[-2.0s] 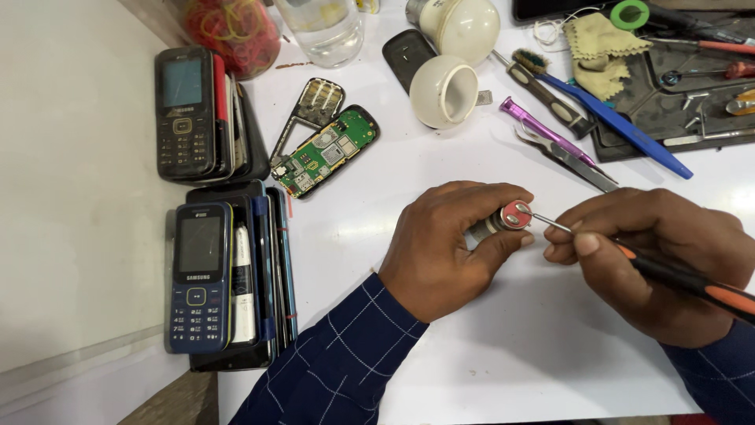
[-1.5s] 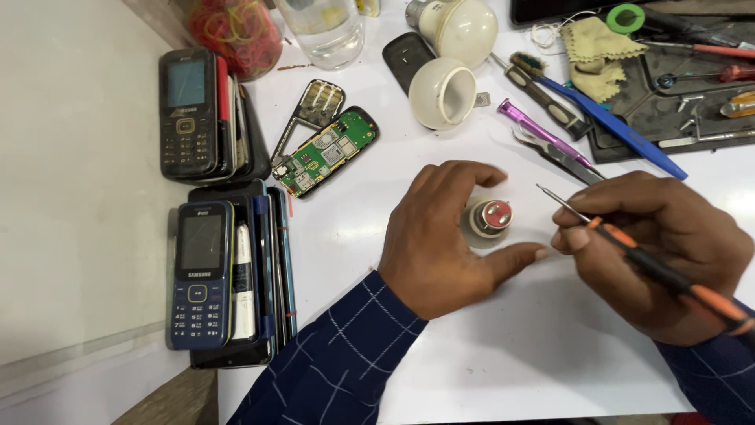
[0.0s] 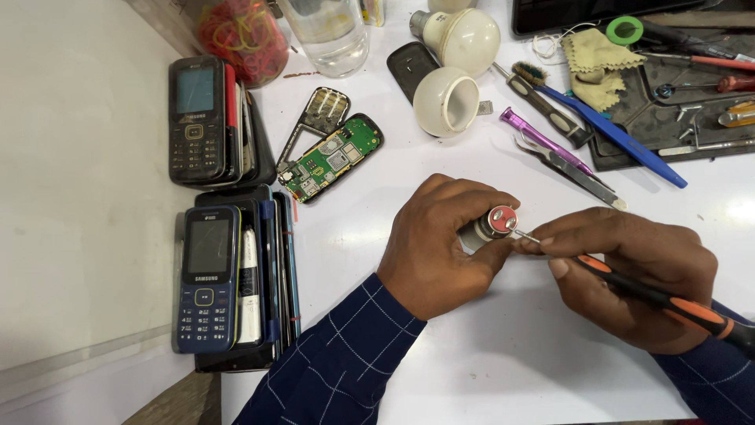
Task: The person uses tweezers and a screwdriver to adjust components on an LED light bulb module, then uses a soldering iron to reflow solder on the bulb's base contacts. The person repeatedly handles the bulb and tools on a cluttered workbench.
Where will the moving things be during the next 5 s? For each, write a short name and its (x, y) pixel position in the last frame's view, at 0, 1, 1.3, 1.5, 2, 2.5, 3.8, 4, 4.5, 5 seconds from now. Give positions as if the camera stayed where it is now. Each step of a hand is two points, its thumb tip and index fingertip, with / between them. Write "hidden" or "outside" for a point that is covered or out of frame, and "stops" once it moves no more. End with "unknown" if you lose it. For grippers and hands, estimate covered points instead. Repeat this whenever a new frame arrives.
orange and black screwdriver: (643, 292) (647, 289) (645, 287) (646, 291) (652, 276) (646, 263) (651, 269) (653, 268) (668, 255) (652, 265)
right hand: (562, 256)/(553, 238) (564, 252)/(555, 233) (561, 252)/(554, 232) (563, 255)/(553, 235) (565, 237)/(560, 230) (563, 224)/(558, 230) (570, 227)/(561, 233) (570, 227)/(564, 235) (570, 236)/(571, 214) (559, 239)/(564, 216)

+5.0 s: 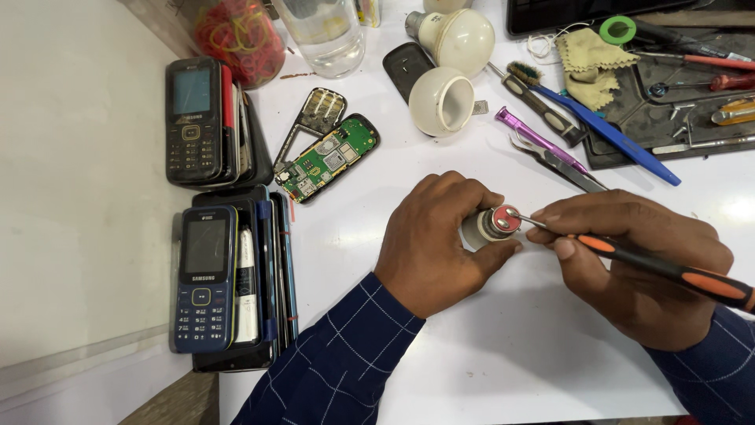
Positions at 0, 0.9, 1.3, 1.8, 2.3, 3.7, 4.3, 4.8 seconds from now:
LED bulb body with red-tipped base: (491, 226) (490, 226) (490, 226) (491, 226) (492, 225) (483, 213) (479, 198) (478, 192)
orange and black screwdriver: (646, 262) (640, 262) (644, 257) (667, 188) (656, 174) (614, 204) (599, 165) (606, 154)
left hand: (514, 250)/(494, 215) (514, 251)/(494, 214) (514, 252)/(494, 215) (513, 251)/(493, 215) (492, 251)/(498, 193) (504, 244)/(494, 193) (496, 227)/(478, 193) (489, 228)/(472, 184)
right hand: (555, 237)/(559, 214) (552, 235)/(559, 214) (556, 232)/(564, 214) (615, 185)/(585, 197) (618, 170)/(582, 197) (547, 198)/(542, 176) (542, 174)/(540, 188) (549, 158)/(542, 164)

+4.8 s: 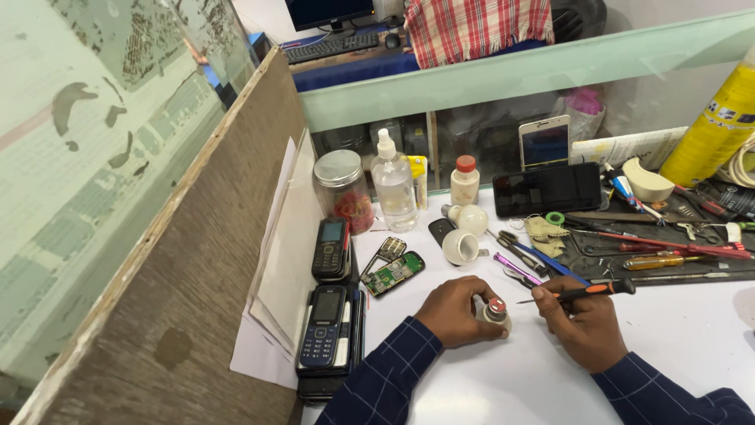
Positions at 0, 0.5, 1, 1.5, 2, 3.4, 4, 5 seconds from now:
orange and black screwdriver: (576, 293) (557, 321) (599, 319) (591, 340) (583, 339) (589, 341) (584, 341) (580, 350)
left hand: (502, 340)/(489, 310) (503, 339)/(493, 308) (514, 343)/(504, 306) (512, 339)/(509, 314) stops
right hand: (538, 293)/(537, 300) (522, 305)/(515, 285) (552, 317)/(544, 313) (533, 325)/(530, 319) (528, 327)/(526, 322) (532, 325)/(529, 321) (529, 327)/(527, 322) (525, 337)/(520, 331)

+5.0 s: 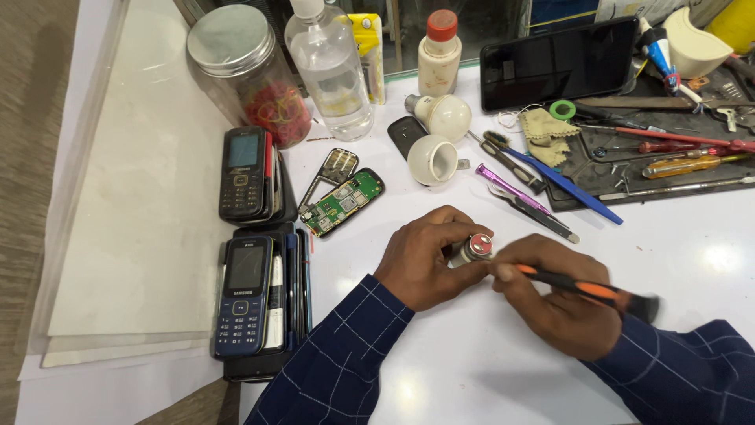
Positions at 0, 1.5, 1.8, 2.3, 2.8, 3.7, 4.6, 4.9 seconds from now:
orange and black screwdriver: (576, 284) (577, 263) (592, 276) (589, 275) (568, 265) (570, 250) (583, 249) (593, 236)
left hand: (490, 272)/(490, 238) (489, 273)/(488, 240) (490, 272)/(487, 238) (490, 272)/(487, 238) (489, 273)/(488, 237) (489, 277)/(464, 228) stops
right hand: (508, 271)/(502, 262) (521, 250)/(518, 250) (519, 255)/(514, 252) (516, 255)/(513, 252) (515, 251)/(511, 247) (538, 206)/(530, 198) (546, 216)/(529, 185) (544, 211)/(519, 207)

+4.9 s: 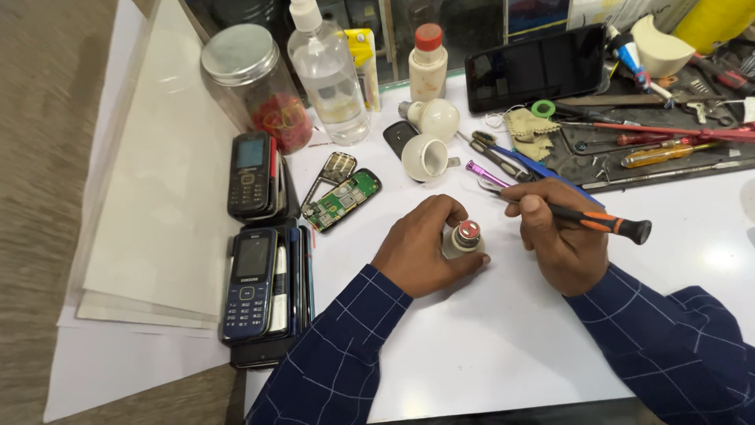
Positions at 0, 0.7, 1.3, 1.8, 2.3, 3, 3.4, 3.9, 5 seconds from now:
LED bulb body with red-tipped base: (462, 240) (464, 243) (466, 245) (465, 246) (465, 245) (472, 227) (481, 254) (684, 303) outside
orange and black screwdriver: (572, 215) (546, 242) (578, 246) (567, 253) (572, 258) (524, 199) (527, 246) (532, 274) (532, 274)
left hand: (485, 264)/(458, 224) (483, 267)/(466, 225) (485, 266)/(475, 231) (484, 269)/(477, 232) (482, 267)/(476, 232) (487, 247)/(473, 216) (451, 239)/(484, 234) (640, 274)/(670, 265) outside
right hand: (529, 197)/(507, 197) (513, 237)/(516, 212) (525, 242)/(535, 234) (514, 248)/(526, 239) (512, 250)/(527, 239) (519, 234)/(532, 211) (525, 262)/(524, 231) (745, 320)/(750, 277) outside

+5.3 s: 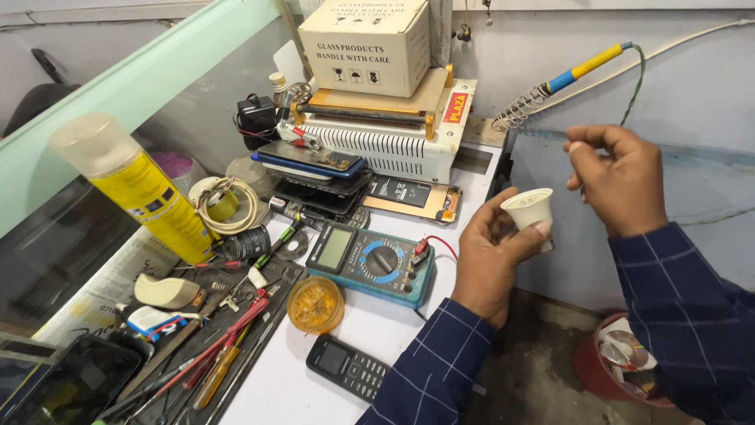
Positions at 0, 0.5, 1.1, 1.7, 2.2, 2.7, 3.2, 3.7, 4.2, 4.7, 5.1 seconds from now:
LED bulb body with red-tipped base: (531, 215) (549, 212) (521, 261) (441, 338) outside outside outside outside outside outside outside
yellow and blue soldering iron: (560, 81) (558, 86) (630, 60) (602, 156) (517, 277) (420, 378) outside outside outside outside (334, 416)
left hand: (541, 230)/(518, 193) (564, 231)/(535, 194) (536, 286)/(517, 238) (459, 369)/(430, 306) outside outside outside outside outside outside outside
right hand: (578, 147)/(569, 137) (565, 80)/(567, 91) (656, 48)/(659, 52) (657, 142)/(619, 168) (572, 273)/(540, 301) (465, 320)/(454, 382) (372, 395)/(349, 407) (337, 409)/outside (345, 409)/outside (355, 401)/(348, 403) (368, 385)/(362, 395)

